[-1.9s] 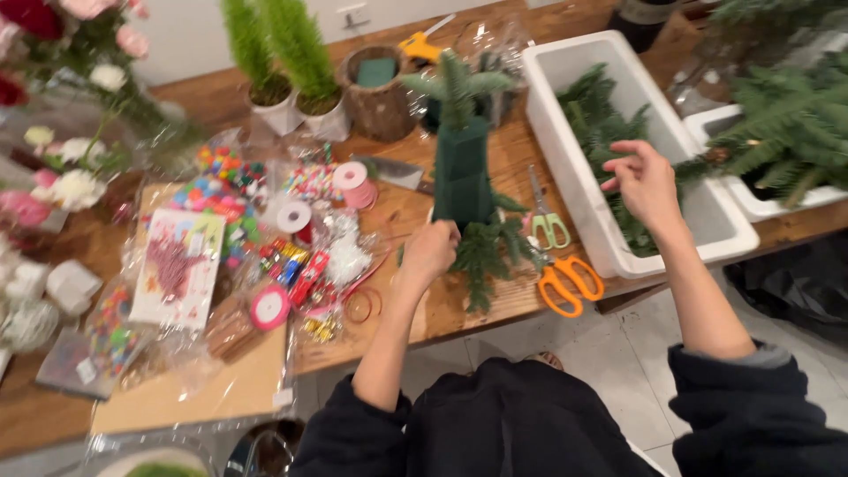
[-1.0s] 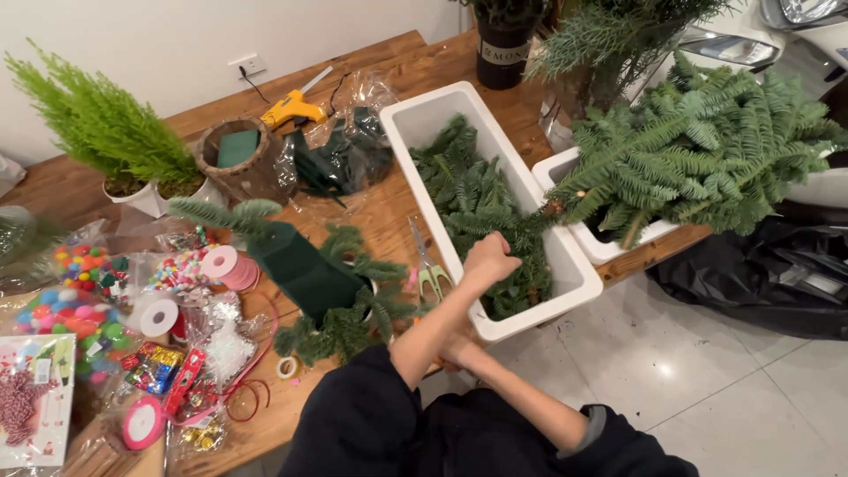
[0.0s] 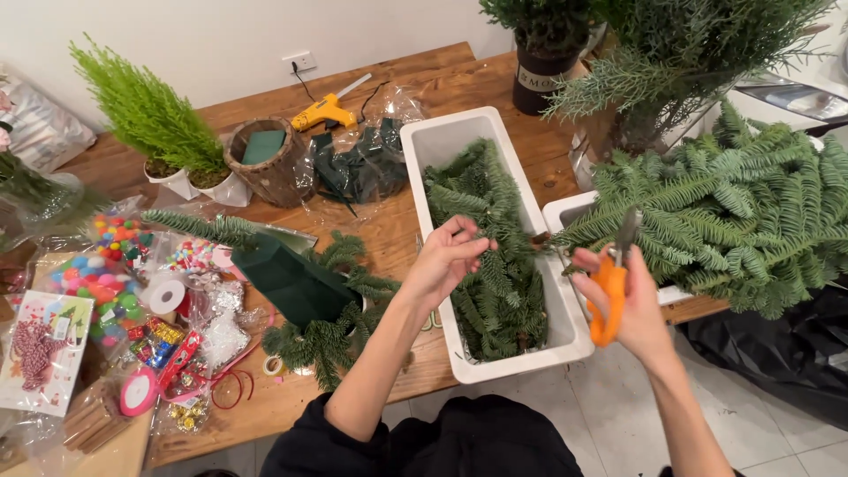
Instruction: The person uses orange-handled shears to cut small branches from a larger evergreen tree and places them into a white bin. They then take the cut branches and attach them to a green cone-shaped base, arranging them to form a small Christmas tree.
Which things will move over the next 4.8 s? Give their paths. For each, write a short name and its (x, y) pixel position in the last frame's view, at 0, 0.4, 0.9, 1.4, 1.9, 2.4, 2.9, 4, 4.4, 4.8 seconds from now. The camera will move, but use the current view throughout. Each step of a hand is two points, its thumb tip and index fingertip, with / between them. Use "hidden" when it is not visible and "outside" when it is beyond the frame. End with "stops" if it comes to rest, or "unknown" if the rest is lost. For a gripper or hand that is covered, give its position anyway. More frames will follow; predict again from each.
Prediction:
orange-handled shears: (612, 281) (601, 249) (629, 219) (585, 238) (586, 285) (576, 280) (564, 282) (588, 267) (587, 293) (590, 316)
small fir branch: (498, 246) (496, 227) (522, 220) (504, 239) (483, 274) (479, 275) (476, 276) (512, 229) (476, 222) (483, 220)
left hand: (490, 243)/(476, 229) (484, 245)/(478, 226) (501, 269)/(495, 255) (531, 270)/(517, 242) (506, 257)/(495, 246) (505, 256)/(509, 269) (509, 251)/(505, 272) (490, 245)/(477, 246) (473, 232)/(472, 246) (490, 230)/(484, 238)
right hand: (576, 280)/(600, 254) (569, 235)/(596, 233) (581, 205)/(623, 203) (534, 232)/(565, 218) (557, 290)/(561, 288) (541, 279)/(549, 283) (534, 288)/(549, 291) (557, 251)/(576, 249) (557, 292)/(566, 287) (553, 335)/(578, 294)

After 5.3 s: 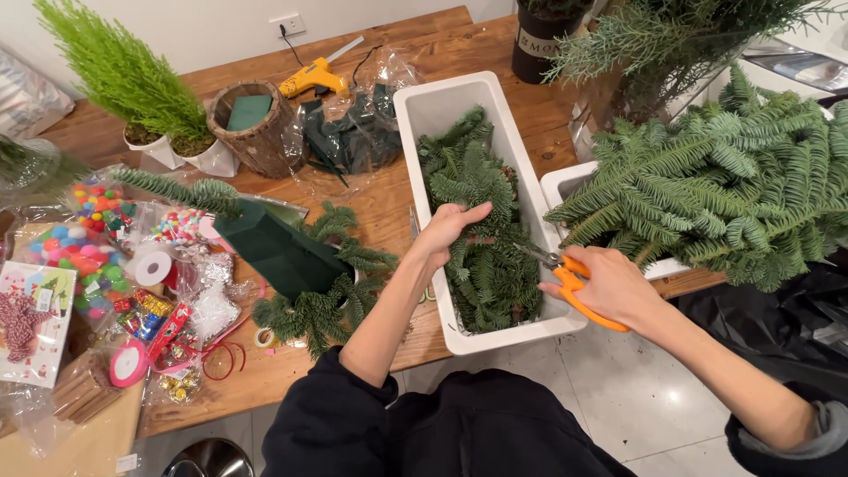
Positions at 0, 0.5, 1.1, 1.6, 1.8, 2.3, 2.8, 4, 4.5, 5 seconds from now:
orange-handled shears: (572, 280) (558, 271) (552, 274) (553, 272) (553, 272) (583, 277) (576, 264) (563, 265) (576, 274) (564, 269)
small fir branch: (477, 196) (472, 196) (471, 192) (473, 191) (475, 193) (461, 175) (473, 170) (472, 186) (468, 181) (466, 182)
left hand: (484, 203)/(467, 212) (480, 205)/(461, 210) (479, 201)/(460, 205) (479, 206)/(461, 208) (482, 208)/(463, 209) (465, 187)/(447, 184) (486, 191)/(477, 198) (486, 195)/(462, 197) (475, 191)/(452, 194) (476, 199)/(453, 200)
right hand: (545, 291)/(562, 272) (548, 279)/(552, 260) (512, 290)/(550, 263) (514, 285)/(550, 276) (520, 285)/(549, 270) (549, 266)/(569, 291) (543, 252)/(560, 278) (521, 257)/(548, 272) (542, 235)/(556, 291) (539, 224)/(543, 287)

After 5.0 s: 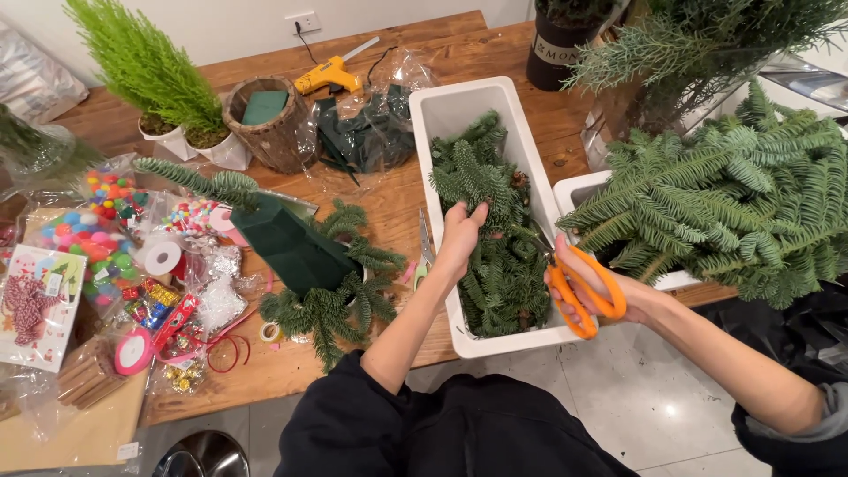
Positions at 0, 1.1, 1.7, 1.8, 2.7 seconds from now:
orange-handled shears: (574, 277) (562, 250) (517, 277) (486, 286) (424, 342)
small fir branch: (477, 186) (473, 221) (448, 257) (421, 259) (414, 249)
left hand: (487, 203)/(463, 203) (477, 229)/(476, 230) (461, 268)/(464, 230) (440, 273)/(440, 231) (407, 258)/(406, 223)
right hand: (551, 231)/(551, 294) (530, 233)/(553, 230) (504, 238)/(526, 232) (459, 259)/(484, 255) (413, 336)/(430, 324)

